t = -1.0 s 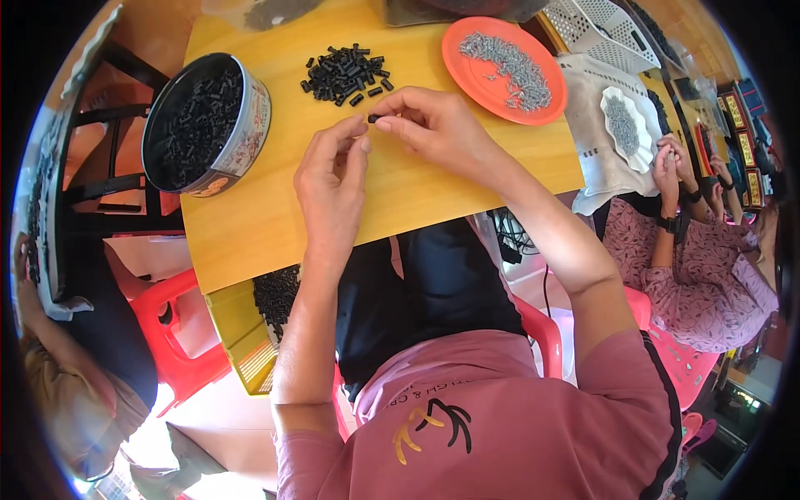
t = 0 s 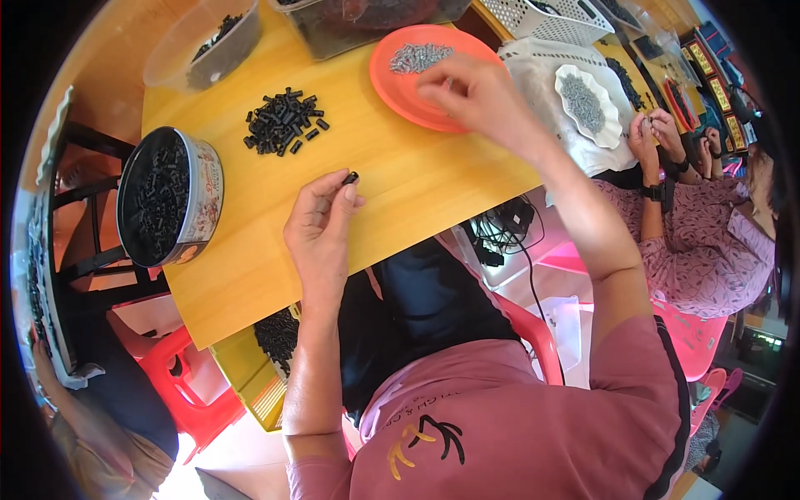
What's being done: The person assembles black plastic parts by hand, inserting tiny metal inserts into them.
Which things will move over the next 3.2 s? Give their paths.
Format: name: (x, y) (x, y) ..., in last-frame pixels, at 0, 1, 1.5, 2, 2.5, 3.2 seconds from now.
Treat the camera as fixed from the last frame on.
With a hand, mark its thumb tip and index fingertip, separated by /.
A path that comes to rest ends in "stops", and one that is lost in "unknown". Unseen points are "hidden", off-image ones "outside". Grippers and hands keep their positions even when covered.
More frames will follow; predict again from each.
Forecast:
small black plastic part: (351, 177) (346, 163) (412, 57) (424, 52) (427, 61) (379, 121)
left hand: (348, 189)/(343, 173) (345, 173)/(340, 158) (416, 67)/(411, 56) (429, 59)/(422, 52) (428, 71)/(424, 59) (381, 133)/(373, 114)
right hand: (425, 96)/(422, 88) (445, 47)/(434, 48) (448, 43)/(435, 50) (450, 56)/(439, 59) (455, 55)/(441, 56) (394, 119)/(389, 111)

